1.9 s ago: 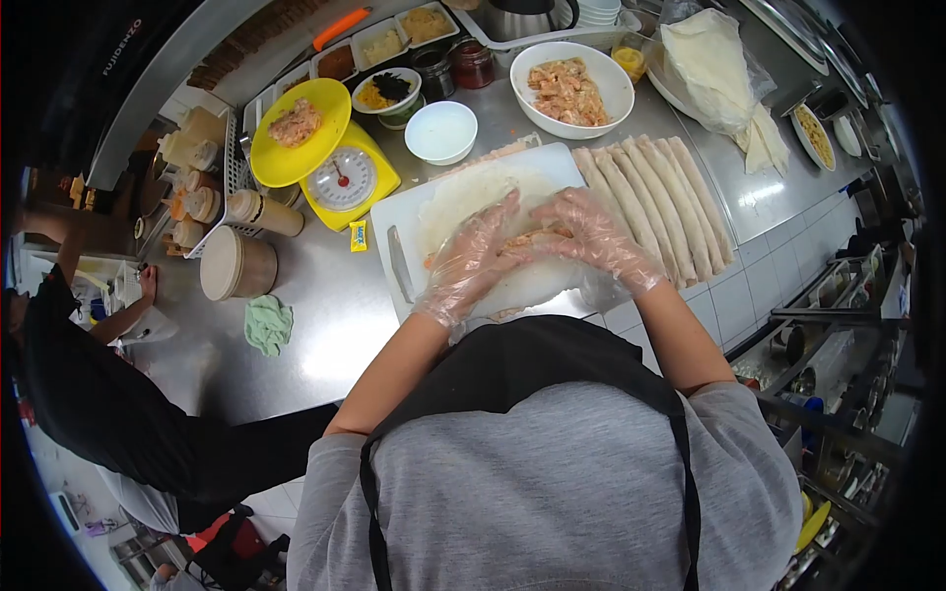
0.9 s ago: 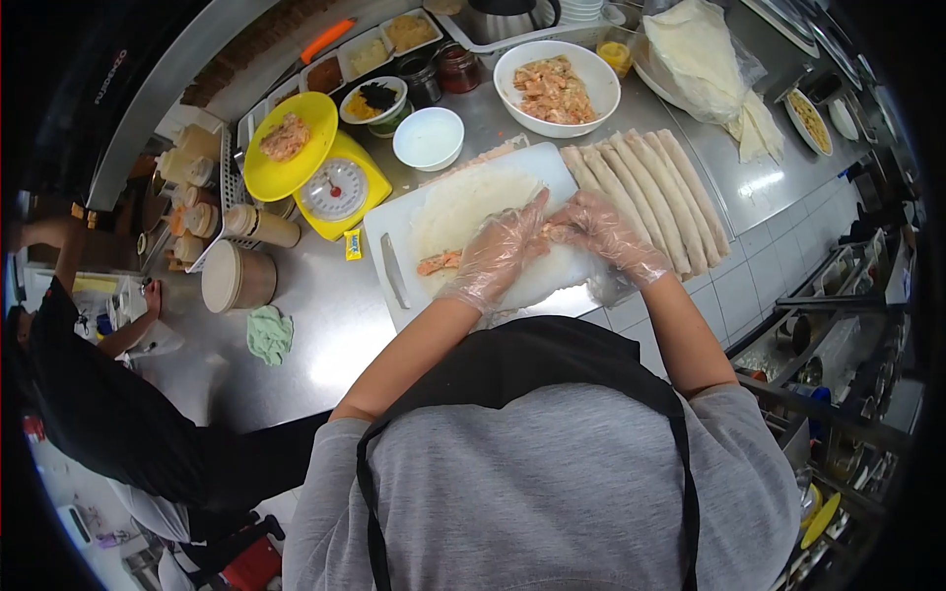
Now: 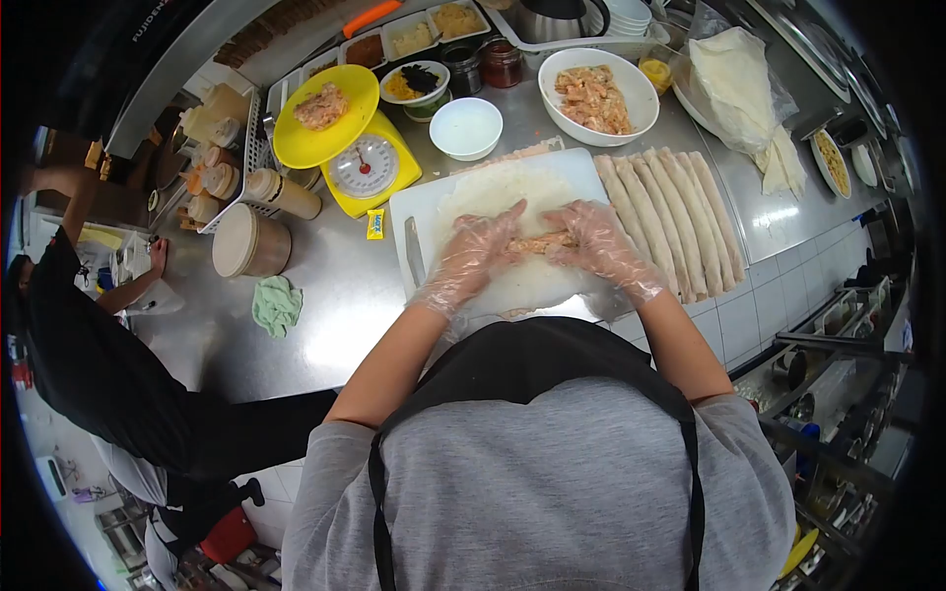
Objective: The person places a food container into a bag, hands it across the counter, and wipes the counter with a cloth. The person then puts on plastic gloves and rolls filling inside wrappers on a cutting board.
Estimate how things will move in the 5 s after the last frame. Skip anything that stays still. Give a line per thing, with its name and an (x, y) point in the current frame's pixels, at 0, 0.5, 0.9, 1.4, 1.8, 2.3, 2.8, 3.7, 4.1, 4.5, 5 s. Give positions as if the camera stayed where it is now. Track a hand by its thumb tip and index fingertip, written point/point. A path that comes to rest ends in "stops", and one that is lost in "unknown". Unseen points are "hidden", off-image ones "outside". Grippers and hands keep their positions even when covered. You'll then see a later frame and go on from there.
spring roll wrapper with meat filling: (526, 244) (497, 250) (504, 244) (520, 245) (509, 247) (506, 248) (505, 227) (495, 220) (509, 230) (506, 225) (521, 232)
left hand: (518, 261)/(522, 206) (480, 263)/(477, 221) (479, 262)/(470, 211) (480, 266)/(478, 213) (492, 275)/(482, 211) (468, 306)/(465, 280) (467, 232)/(459, 212) (475, 210)/(459, 188) (496, 247)/(494, 210) (553, 243)/(562, 197) (470, 262)/(463, 212)
right hand: (555, 259)/(549, 227) (503, 250)/(494, 238) (494, 260)/(491, 236) (569, 257)/(561, 231) (560, 259)/(548, 220) (572, 254)/(585, 181) (548, 263)/(540, 220) (529, 227)/(525, 195) (529, 249)/(526, 222) (580, 246)/(579, 223) (580, 249)/(580, 222)

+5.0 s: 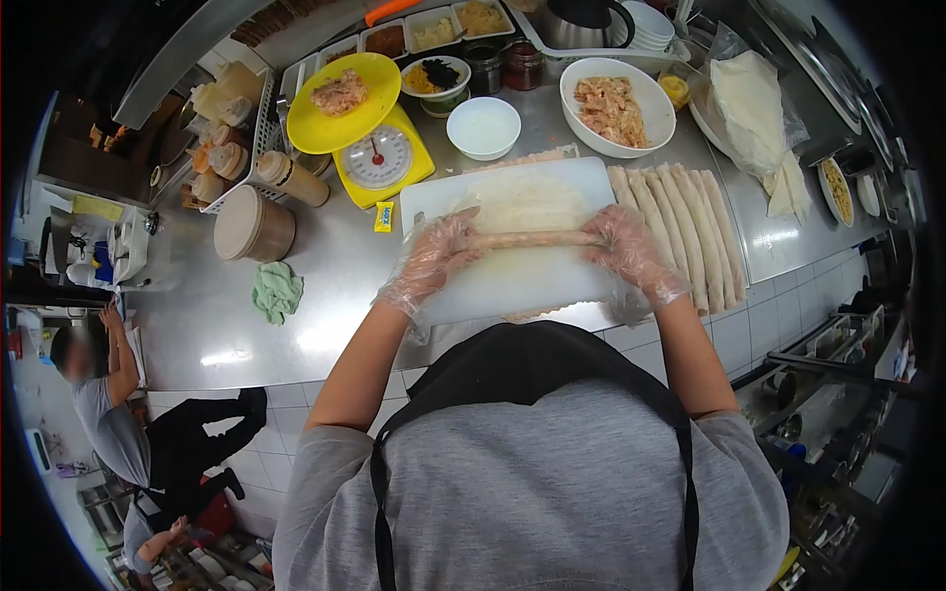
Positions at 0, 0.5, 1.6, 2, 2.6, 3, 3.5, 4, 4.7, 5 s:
spring roll wrapper with meat filling: (532, 236) (517, 240) (519, 265) (511, 265) (503, 265) (502, 265) (525, 261) (530, 262) (519, 263) (530, 253)
left hand: (479, 262)/(475, 211) (487, 261)/(492, 209) (476, 286)/(475, 241) (464, 294)/(449, 246) (466, 294)/(438, 242) (469, 288)/(443, 233) (490, 276)/(468, 222) (489, 274)/(468, 225) (482, 267)/(448, 213) (440, 250)/(385, 205)
right hand: (589, 258)/(591, 230) (544, 253)/(550, 228) (546, 210)/(550, 195) (483, 146)/(488, 130) (525, 240)/(536, 197) (510, 221)/(520, 188) (493, 151)/(502, 135) (586, 261)/(580, 236) (561, 262)/(569, 219) (447, 282)/(452, 243)

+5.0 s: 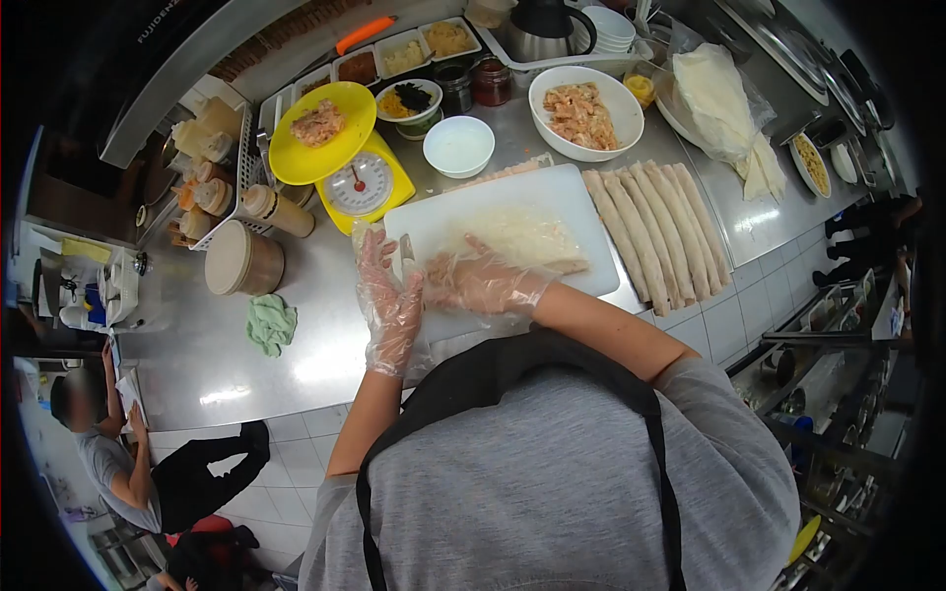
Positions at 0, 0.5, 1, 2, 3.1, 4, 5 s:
spring roll wrapper with meat filling: (514, 263) (507, 273) (509, 274) (510, 265) (496, 235) (498, 216) (520, 242)
left hand: (428, 268)/(371, 230) (505, 297)/(503, 242) (461, 294)/(453, 256) (467, 291)/(470, 265) (448, 251)/(455, 233) (460, 228)/(460, 205) (517, 263)/(501, 211)
right hand: (438, 299)/(438, 261) (513, 287)/(511, 261) (568, 268)/(567, 256) (559, 263)/(555, 247) (546, 228)/(545, 221) (539, 211)/(529, 202) (537, 255)/(526, 228)

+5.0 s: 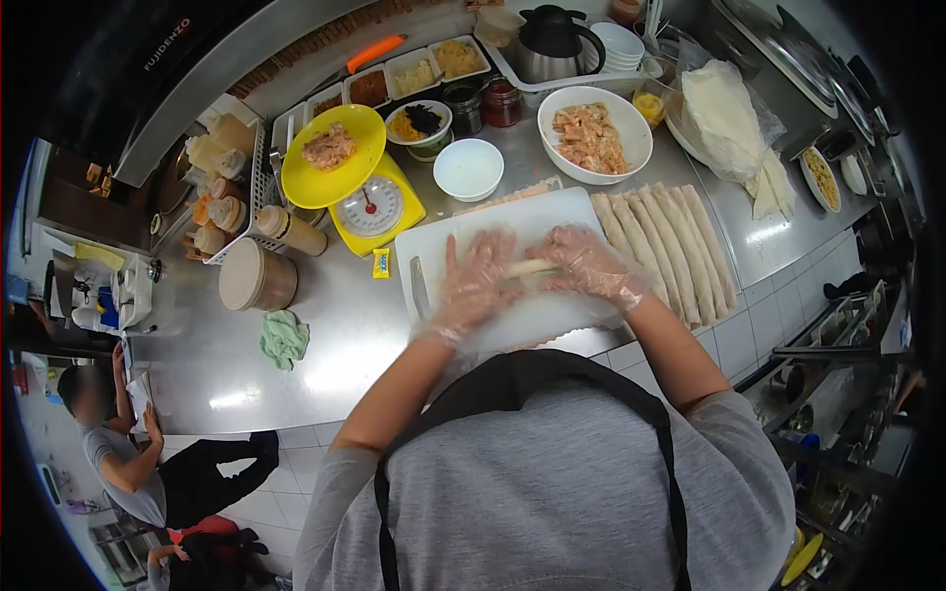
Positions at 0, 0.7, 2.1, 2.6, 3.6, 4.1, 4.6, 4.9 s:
spring roll wrapper with meat filling: (528, 267) (523, 241) (501, 229) (519, 248) (531, 259) (538, 254) (546, 247) (553, 254)
left hand: (524, 289)/(509, 237) (553, 253)/(546, 222) (404, 178)/(407, 192) (562, 291)/(554, 265) (573, 283)/(570, 255) (578, 279)/(573, 249) (568, 275)/(557, 260) (580, 276)/(560, 268)
right hand: (544, 280)/(533, 254) (543, 288)/(541, 245) (578, 214)/(511, 225) (609, 217)/(545, 171) (540, 338)/(544, 277) (543, 294)/(549, 268) (554, 305)/(538, 268) (555, 323)/(553, 270)

